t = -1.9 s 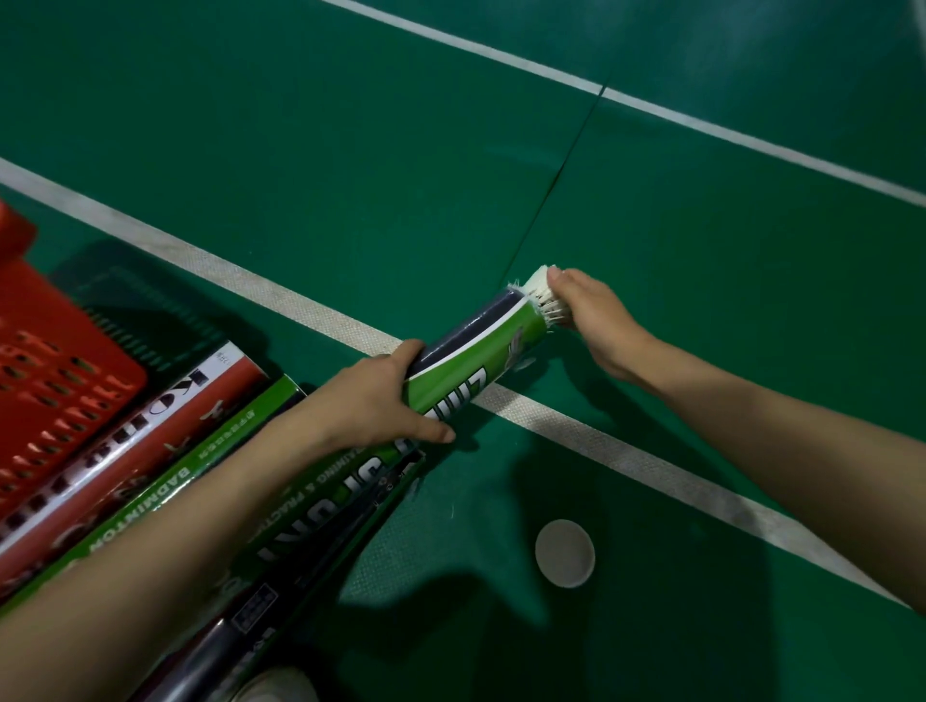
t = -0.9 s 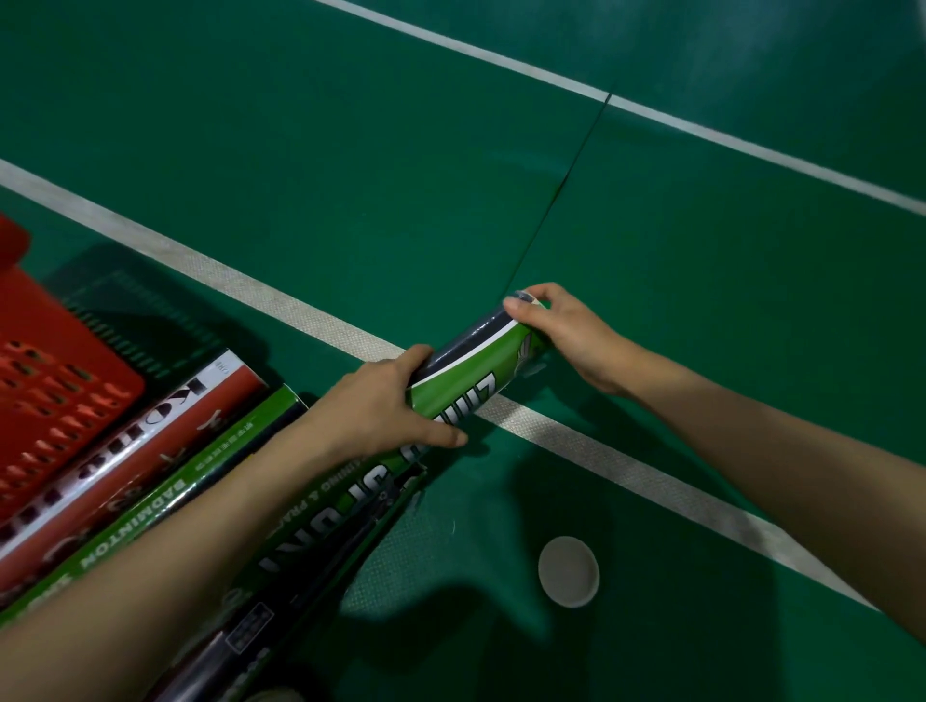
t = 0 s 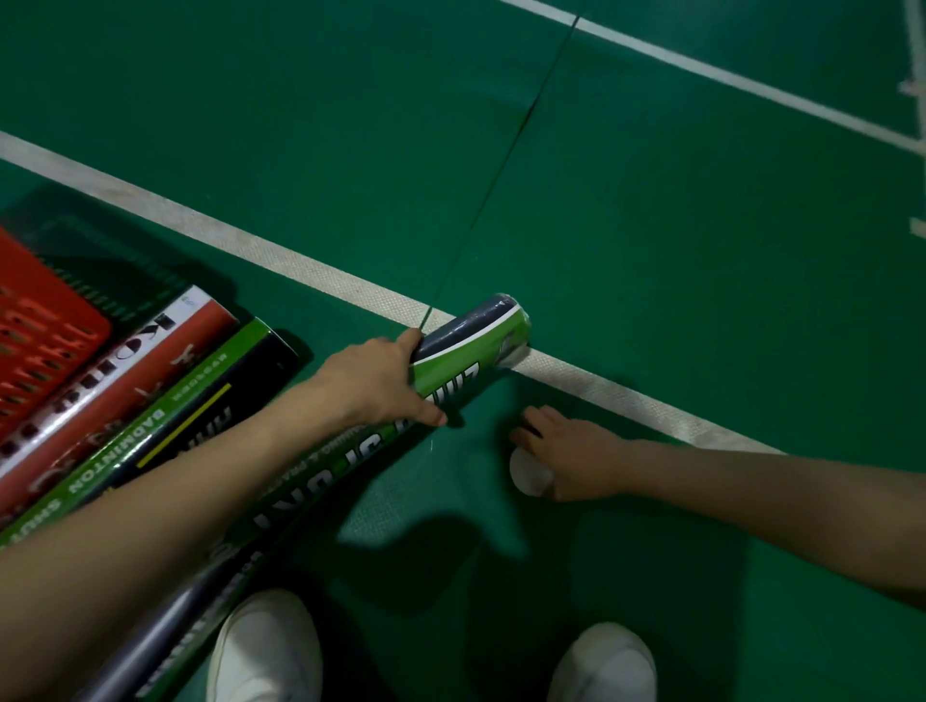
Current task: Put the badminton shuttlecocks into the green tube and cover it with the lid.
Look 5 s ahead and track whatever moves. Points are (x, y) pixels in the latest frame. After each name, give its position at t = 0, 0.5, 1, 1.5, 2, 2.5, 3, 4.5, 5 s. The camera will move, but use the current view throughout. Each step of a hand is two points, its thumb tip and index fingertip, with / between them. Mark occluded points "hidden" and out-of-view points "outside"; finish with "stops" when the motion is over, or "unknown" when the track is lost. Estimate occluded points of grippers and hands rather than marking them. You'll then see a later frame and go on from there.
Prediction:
green shuttlecock tube: (354, 434) (362, 409) (383, 323) (416, 296) (372, 292) (458, 299) (485, 348) (447, 285) (363, 370)
white tube lid: (531, 469) (569, 267) (534, 181) (540, 149) (554, 58) (652, 52) (565, 239) hidden hidden
white feather shuttlecock: hidden hidden hidden hidden hidden hidden (369, 449) (322, 230) (357, 141)
left hand: (451, 420)/(422, 336) (459, 392)/(430, 306) (462, 314)/(436, 237) (482, 282)/(458, 228) (496, 241)/(448, 183) (498, 316)/(480, 241) (460, 421)/(464, 342) (291, 225)/(296, 142) (374, 110)/(409, 38)
right hand: (546, 487)/(511, 427) (559, 255)/(545, 258) (537, 159)/(485, 175) (504, 170)/(490, 172) (486, 145)/(519, 190) (533, 159)/(539, 222) (459, 348)/(466, 345) (482, 222)/(403, 268) (490, 237)/(460, 318)

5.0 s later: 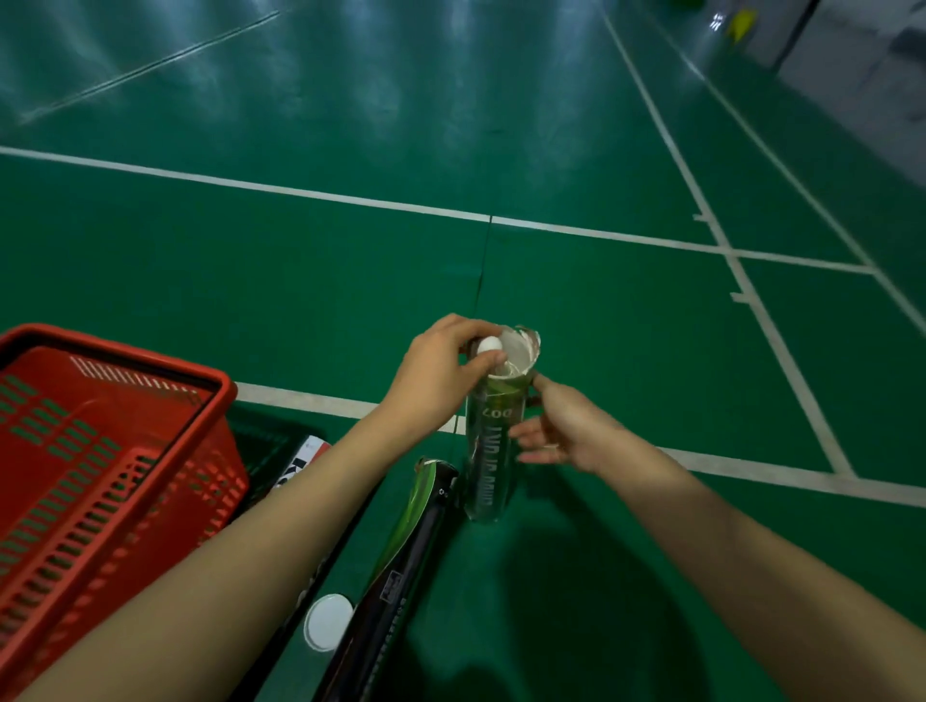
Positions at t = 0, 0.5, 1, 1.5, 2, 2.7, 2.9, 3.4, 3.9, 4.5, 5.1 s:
green shuttlecock tube: (495, 427) (491, 435) (493, 436) (489, 434) (497, 437) (495, 432) (496, 432) (489, 435) (487, 423) (453, 441) (458, 433)
white feather shuttlecock: (495, 355) (481, 357) (495, 366) (493, 366) (503, 370) (499, 355) (500, 362) (488, 359) (487, 353) (432, 383) (442, 373)
left hand: (504, 348)/(501, 326) (513, 394)/(481, 341) (510, 406)/(485, 356) (510, 403)/(484, 354) (522, 407)/(493, 356) (518, 396)/(489, 349) (520, 404)/(489, 356) (518, 399)/(483, 352) (443, 453)/(448, 423) (342, 616)/(338, 591) (328, 630)/(331, 635)
right hand: (525, 369)/(515, 403) (468, 339)/(466, 328) (488, 367)/(487, 356) (485, 373)/(485, 364) (500, 379)/(500, 369) (496, 350)/(499, 341) (493, 360)/(497, 351) (516, 346)/(505, 313) (471, 450)/(493, 394) (436, 474)/(455, 418) (443, 471)/(456, 419)

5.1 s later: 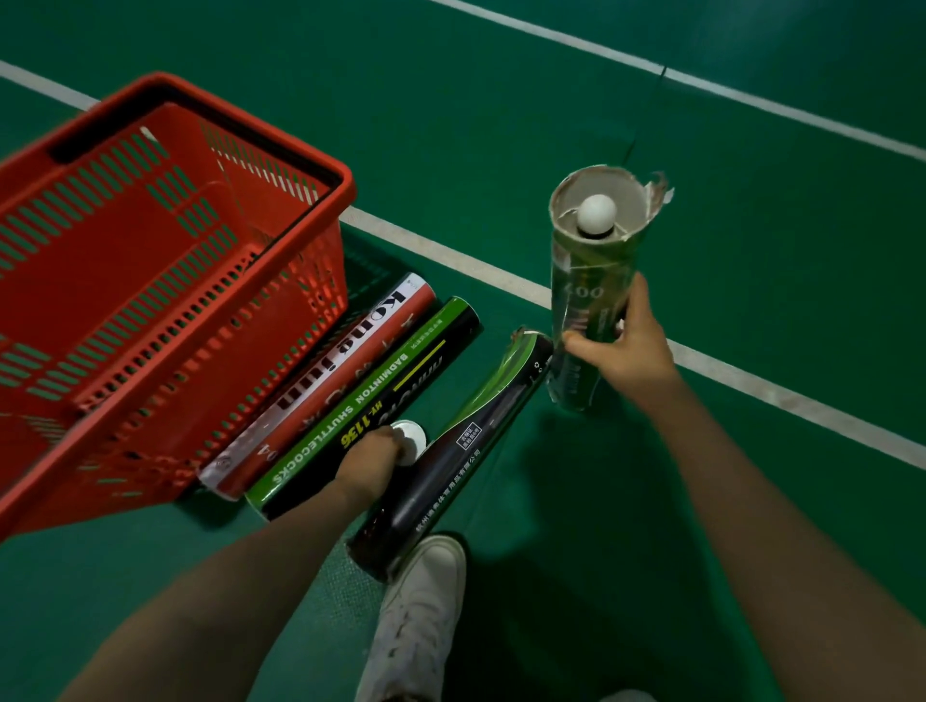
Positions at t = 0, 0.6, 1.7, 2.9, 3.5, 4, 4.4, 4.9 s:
green shuttlecock tube: (592, 297) (583, 307) (601, 309) (649, 315) (652, 325) (656, 326) (654, 326) (664, 328)
white tube lid: (407, 441) (493, 291) (677, 154) (698, 131) (690, 183) (689, 180) (696, 135) (791, 154)
white feather shuttlecock: (596, 219) (584, 235) hidden (688, 226) (721, 225) (856, 195) (733, 304) (747, 306)
left hand: (400, 454)/(402, 459) (488, 316)/(487, 320) (633, 250)/(637, 196) (720, 282)/(674, 160) (708, 301)/(692, 204) (707, 301)/(679, 204) (690, 290)/(678, 160) (729, 260)/(757, 172)
right hand: (562, 335)/(594, 281) (556, 341)/(591, 291) (558, 330)/(604, 279) (748, 221)/(719, 223) (719, 204)/(723, 183) outside (667, 297)/(737, 167) (674, 288)/(716, 210)

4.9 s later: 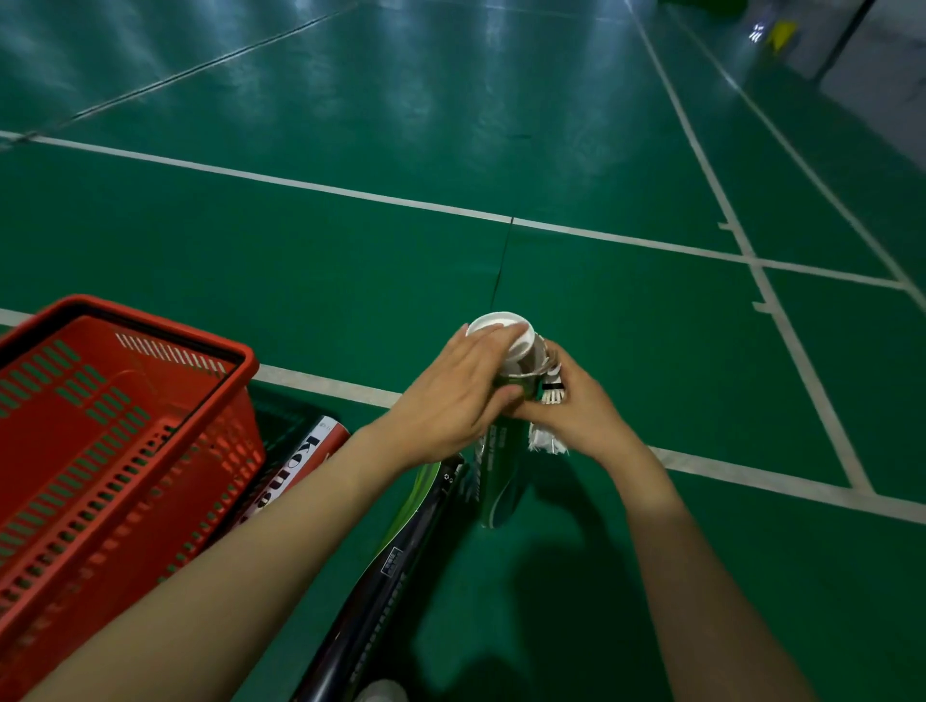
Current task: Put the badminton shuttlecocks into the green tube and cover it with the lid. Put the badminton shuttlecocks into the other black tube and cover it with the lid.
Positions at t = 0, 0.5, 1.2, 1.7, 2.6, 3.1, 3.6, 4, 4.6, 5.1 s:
green shuttlecock tube: (503, 434) (503, 439) (502, 438) (489, 382) (520, 455) stops
white tube lid: (501, 334) (507, 353) (511, 354) (485, 367) (464, 556) stops
white feather shuttlecock: (551, 408) (546, 411) (546, 412) (515, 463) (476, 526) (468, 513) (467, 508) (518, 470) (577, 517) (557, 539)
black tube with yellow lettering: (326, 490) (326, 490) (326, 490) (326, 490) (326, 490) (310, 522) (340, 510) (418, 483) (509, 501) (532, 507)
white tube lid: hidden hidden hidden hidden hidden hidden hidden hidden (547, 458) (528, 486)
left hand: (520, 384)/(523, 324) (515, 388)/(521, 363) (520, 395)/(523, 363) (465, 360)/(470, 337) (423, 520)/(433, 510) (345, 524)/(315, 481) (385, 501)/(361, 457) (441, 513)/(424, 442) (470, 531)/(472, 452) (513, 537)/(489, 469)
right hand: (500, 405)/(514, 346) (500, 409)/(512, 349) (505, 413)/(512, 353) (492, 401)/(500, 333) (465, 518)/(449, 492) (451, 500)/(442, 479) (451, 486)/(444, 470) (514, 422)/(507, 423) (549, 463)/(548, 476) (527, 497)/(528, 506)

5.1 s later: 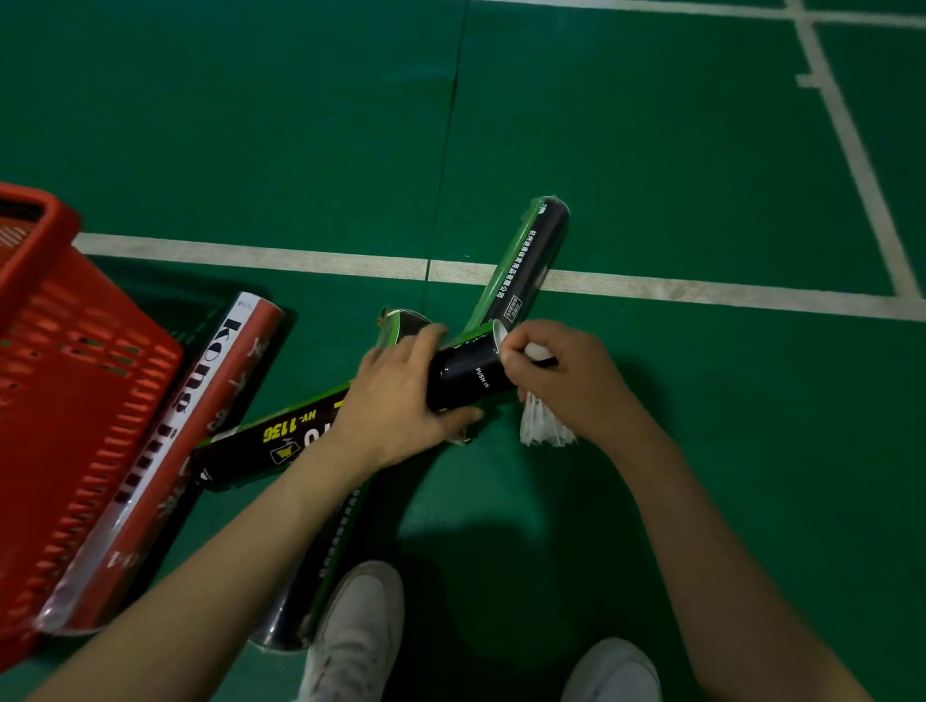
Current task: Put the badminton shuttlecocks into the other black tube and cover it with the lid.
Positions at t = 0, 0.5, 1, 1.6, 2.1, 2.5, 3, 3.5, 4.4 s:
white feather shuttlecock: (544, 407) (548, 417) (591, 389) (566, 358) (531, 358) (571, 318) (453, 207) (347, 217) (404, 56)
black tube with yellow lettering: (359, 410) (360, 410) (352, 413) (377, 429) (378, 416) (407, 375) (271, 257) (160, 213) (185, 174)
white tube lid: (502, 344) (507, 357) (563, 344) (550, 408) stops
left hand: (487, 411)/(450, 329) (506, 412)/(478, 335) (484, 401)/(464, 317) (491, 433)/(471, 343) (482, 427)/(457, 337) (513, 398)/(494, 293) (424, 350)/(386, 207) (396, 308)/(344, 162) (406, 285)/(340, 144)
right hand: (500, 358)/(502, 370) (503, 376)/(511, 383) (568, 336)/(570, 346) (590, 331)/(611, 316) (560, 308)/(541, 313) (587, 272)/(544, 271) (435, 72)/(440, 76) (276, 180)/(298, 164) (379, 35)/(351, 6)

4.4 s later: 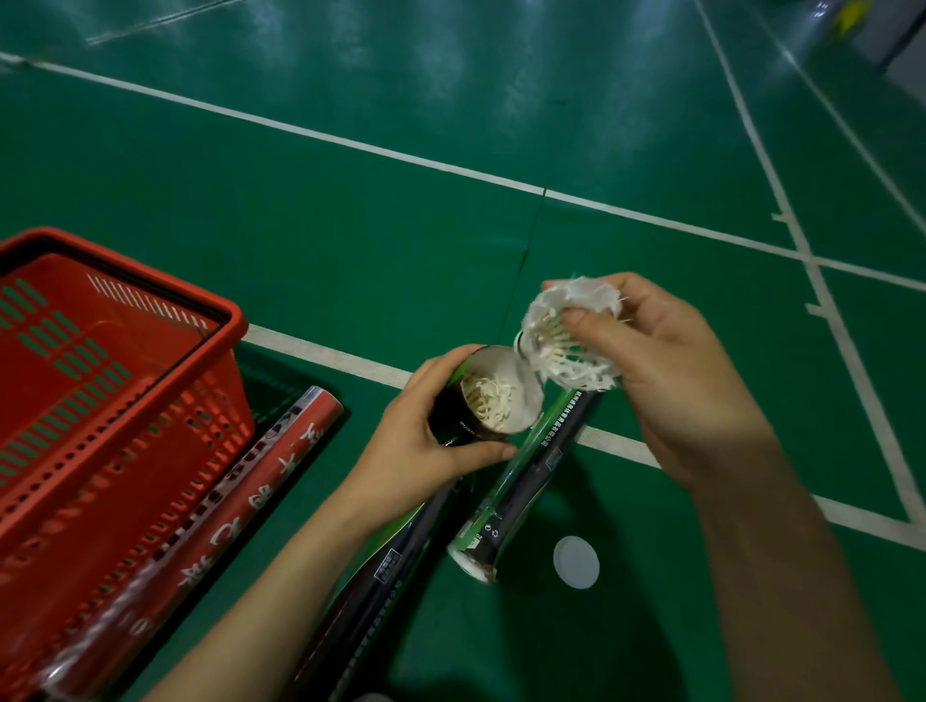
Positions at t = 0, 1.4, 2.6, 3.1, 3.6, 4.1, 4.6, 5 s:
white feather shuttlecock: (570, 333) (487, 368) (590, 397) hidden hidden hidden hidden hidden
black tube with yellow lettering: (463, 405) (460, 390) (503, 428) (474, 413) (427, 369) (378, 435) (319, 443) (367, 391)
white tube lid: (576, 562) (576, 562) (568, 542) (557, 357) (412, 330) (366, 357) (249, 342) (370, 313)
left hand: (515, 453)/(492, 347) (513, 426)/(479, 329) (592, 447)/(563, 358) (547, 424)/(514, 340) (462, 393)/(425, 309) (425, 434)/(401, 349) (347, 420)/(337, 348) (409, 396)/(363, 333)
right hand: (555, 316)/(547, 304) (466, 363)/(497, 313) (556, 540)/(572, 517) (522, 345)/(511, 300) (381, 351)/(397, 276) (346, 371)/(359, 313) (241, 348)/(271, 280) (413, 281)/(398, 279)

